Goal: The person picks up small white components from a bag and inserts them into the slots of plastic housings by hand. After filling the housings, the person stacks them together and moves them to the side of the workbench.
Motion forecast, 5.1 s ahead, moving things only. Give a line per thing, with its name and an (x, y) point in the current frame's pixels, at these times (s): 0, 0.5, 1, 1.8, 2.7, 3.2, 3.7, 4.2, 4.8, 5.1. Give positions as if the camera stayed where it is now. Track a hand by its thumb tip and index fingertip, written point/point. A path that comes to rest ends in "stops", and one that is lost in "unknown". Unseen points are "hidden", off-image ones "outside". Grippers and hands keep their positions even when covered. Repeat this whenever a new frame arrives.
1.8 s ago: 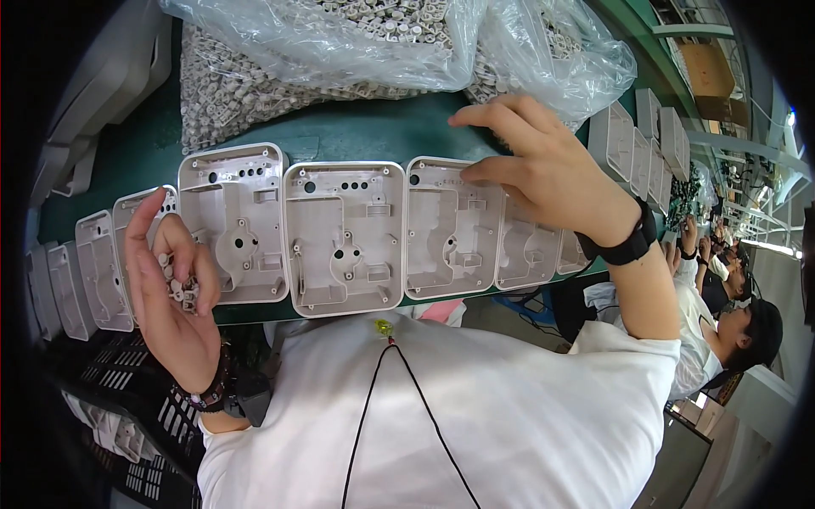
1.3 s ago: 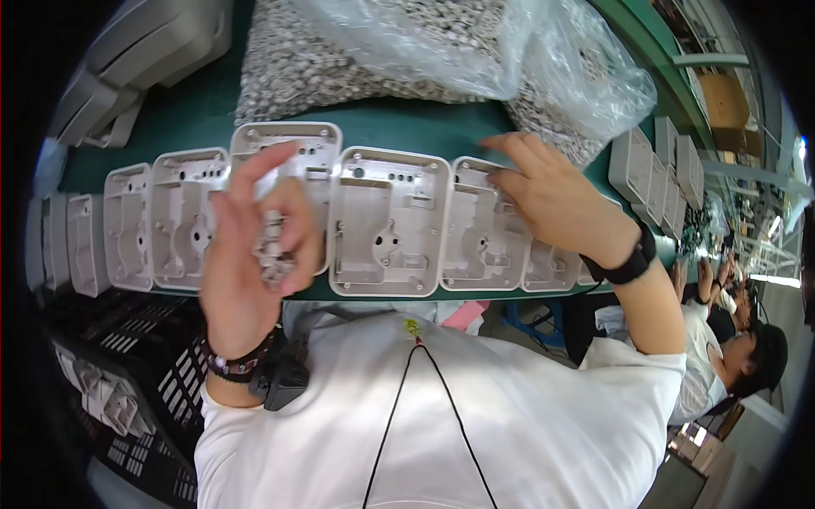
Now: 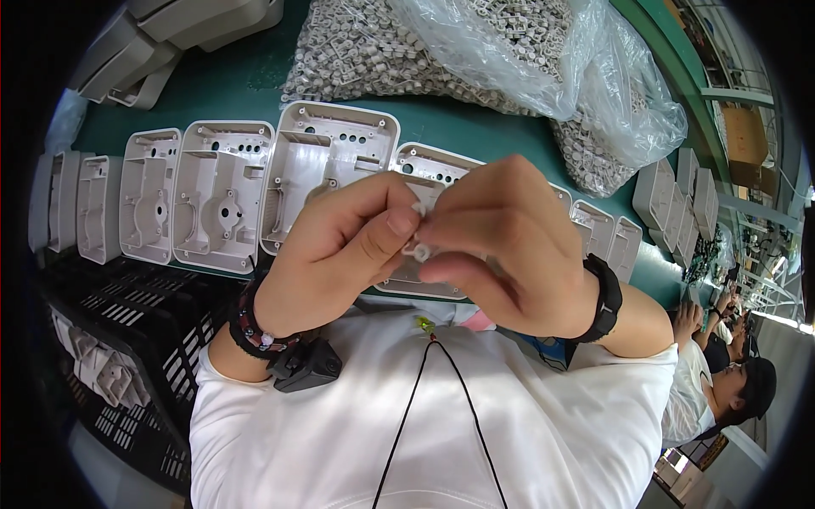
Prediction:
handful of small white button components: (420, 214) hidden hidden (283, 228) (271, 198) (198, 163) (183, 243) (191, 245) (227, 218) hidden
small white button strip: (418, 251) (395, 286) (434, 265) hidden hidden hidden hidden hidden hidden hidden
small white button strip: hidden hidden hidden hidden (301, 170) (302, 99) hidden hidden hidden hidden
left hand: (404, 209)/(415, 237) (410, 229)/(394, 283) (377, 225)/(378, 274) (225, 150)/(307, 167) (277, 178)/(318, 142) (216, 138)/(239, 118) (156, 192)/(178, 186) (161, 195)/(184, 174) (177, 172)/(215, 146) (175, 170)/(245, 140)
right hand: (438, 256)/(433, 234) (433, 311)/(412, 293) (483, 284)/(470, 269) (478, 187)/(467, 177) (355, 191)/(319, 166) (349, 105)/(307, 52) (367, 134)/(364, 129) (373, 138)/(361, 130) (255, 229)/(225, 205) (238, 220)/(211, 193)

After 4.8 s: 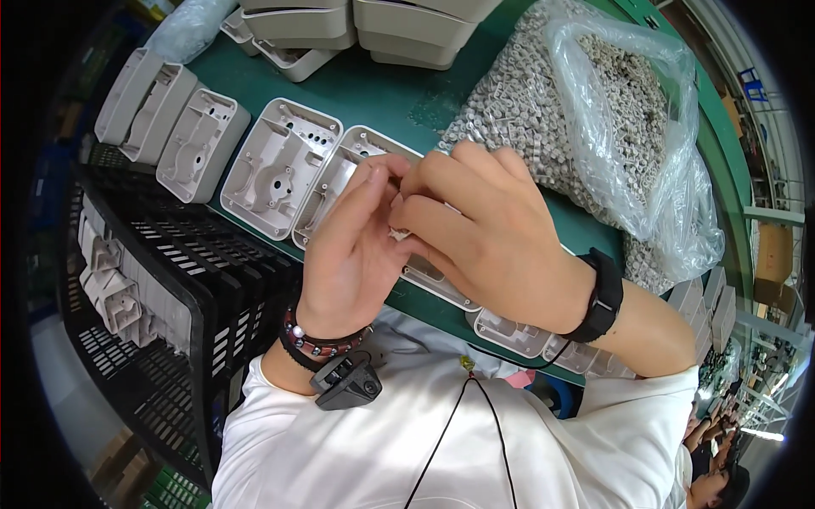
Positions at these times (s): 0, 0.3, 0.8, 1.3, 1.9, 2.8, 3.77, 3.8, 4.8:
handful of small white button components: (399, 230) hidden hidden hidden (250, 227) (288, 209) hidden hidden hidden
small white button strip: hidden (424, 214) (413, 195) (382, 195) hidden hidden hidden hidden hidden
left hand: (362, 165)/(409, 164) (365, 164)/(429, 171) (430, 214)/(426, 178) (377, 196)/(380, 180) (234, 178)/(242, 162) (243, 185)/(299, 152) (194, 225)/(239, 170) (186, 233)/(223, 176) (119, 305)/(129, 300)
right hand: (414, 250)/(406, 220) (410, 237)/(413, 207) (428, 206)/(419, 180) (411, 194)/(397, 181) (416, 161)/(414, 152) (337, 205)/(300, 191) (301, 160)/(291, 146) (301, 142)/(293, 128) (441, 80)/(412, 58)

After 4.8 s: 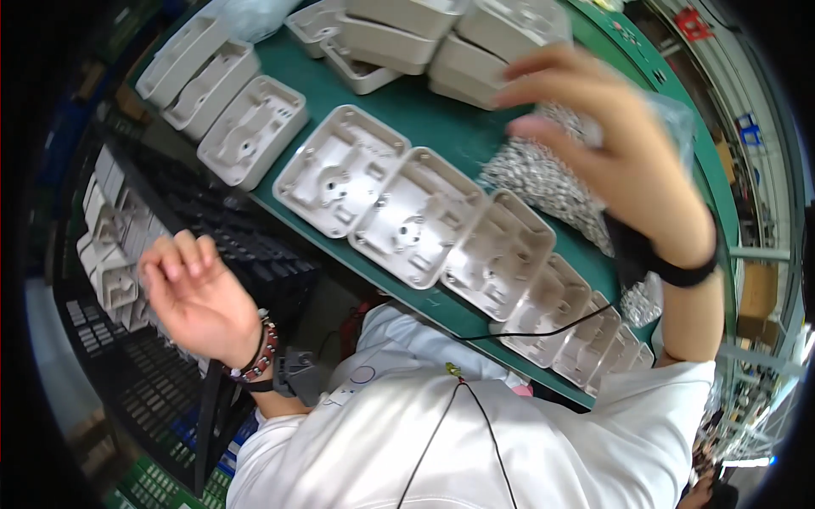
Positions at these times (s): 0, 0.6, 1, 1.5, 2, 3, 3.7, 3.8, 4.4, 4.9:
handful of small white plastic clips: hidden hidden hidden hidden hidden (605, 367) (617, 362) (614, 363) (625, 392) hidden
small white plastic clip: hidden hidden hidden hidden hidden hidden hidden hidden (627, 406) (646, 412)
left hand: (145, 269)/(160, 266) (415, 188)/(429, 196) (551, 233)/(540, 232) (618, 291)/(609, 287) (626, 303)/(619, 301) (621, 336)/(634, 350) (626, 330)/(633, 350) (623, 327)/(628, 348) (633, 415)/(622, 404) (601, 394)/(615, 384)
right hand: (528, 126)/(508, 103) (651, 242)/(653, 225) (662, 226)/(661, 219) (650, 232)/(653, 227) (659, 225)/(664, 228) (594, 370)/(614, 363) (605, 377)/(619, 367) (607, 380)/(622, 371) (619, 416)/(630, 409) (647, 410)/(655, 413)

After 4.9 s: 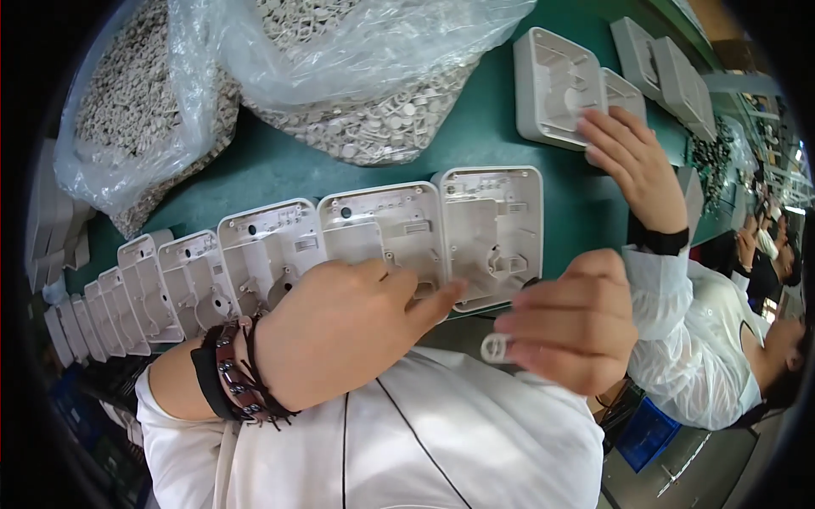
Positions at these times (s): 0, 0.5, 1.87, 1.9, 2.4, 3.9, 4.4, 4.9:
handful of small white plastic clips: hidden hidden (226, 334) (214, 337) (181, 321) hidden (172, 325) (125, 337)
small white plastic clip: hidden hidden hidden hidden (210, 330) (266, 219) hidden hidden
left hand: (404, 321)/(436, 285) (319, 305)/(340, 262) (281, 401)/(242, 213) (273, 410)/(226, 211) (215, 377)/(199, 292) (253, 335)/(263, 304) (202, 373)/(183, 257) (138, 394)/(129, 272)
right hand: (514, 333)/(527, 343) (518, 299)/(516, 281) (270, 328)/(226, 319) (264, 330)/(219, 324) (213, 352)/(207, 340) (284, 221)/(282, 218) (206, 297)/(166, 290) (155, 332)/(137, 329)

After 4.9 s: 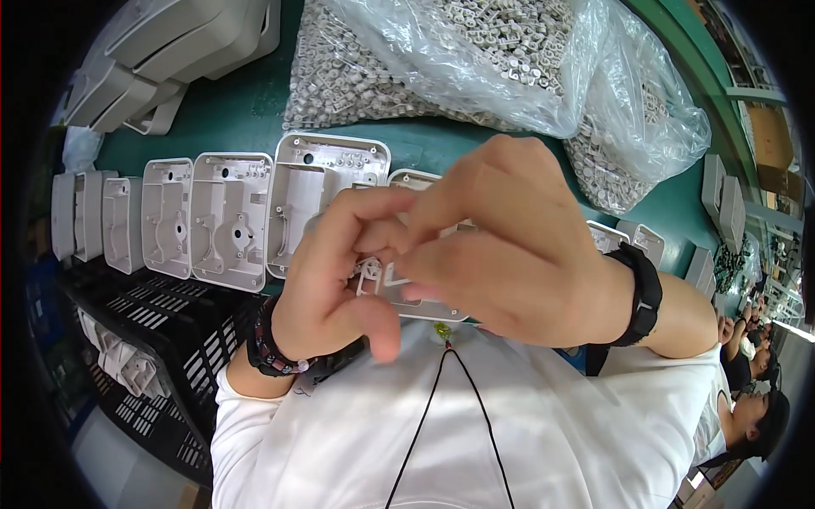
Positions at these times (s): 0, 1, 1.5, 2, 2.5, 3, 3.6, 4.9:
handful of small white plastic clips: (371, 272) hidden hidden hidden hidden (273, 270) hidden hidden
small white plastic clip: (396, 275) (403, 273) (413, 186) (403, 191) (409, 187) hidden hidden hidden
left hand: (396, 370)/(400, 182) (413, 295)/(383, 278) (394, 277)/(373, 260) (385, 274)/(376, 254) (386, 273)/(376, 253) (296, 339)/(270, 147) (321, 279)/(328, 253) (193, 262)/(238, 201)
right hand: (434, 279)/(432, 269) (417, 286)/(417, 265) (446, 196)/(434, 180) (439, 203)/(436, 194) (452, 203)/(438, 195) (322, 269)/(288, 267) (335, 276)/(315, 258) (295, 177)/(273, 163)

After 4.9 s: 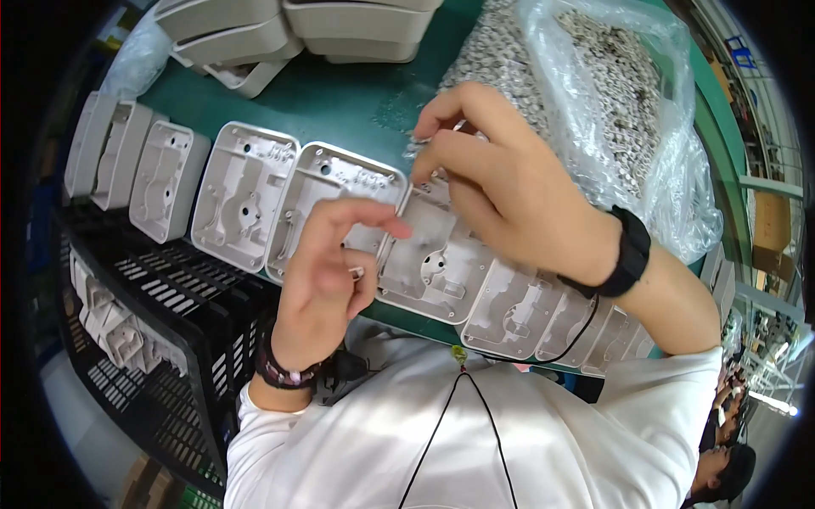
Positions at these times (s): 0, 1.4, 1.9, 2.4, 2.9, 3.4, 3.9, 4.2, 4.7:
left hand: (357, 275)/(381, 214) (341, 236)/(350, 254) (308, 219)/(298, 217) (298, 221)/(282, 209) (166, 226)/(270, 170) (269, 229)/(225, 180) (294, 223)/(272, 190) (287, 223)/(264, 193) (271, 202)/(250, 175)
right hand: (442, 210)/(432, 190) (385, 269)/(377, 240) (353, 158)/(349, 147) (352, 171)/(347, 167) (281, 257)/(279, 246) (289, 188)/(281, 177) (254, 142)/(257, 141) (267, 147)/(250, 144) (692, 361)/(700, 351)

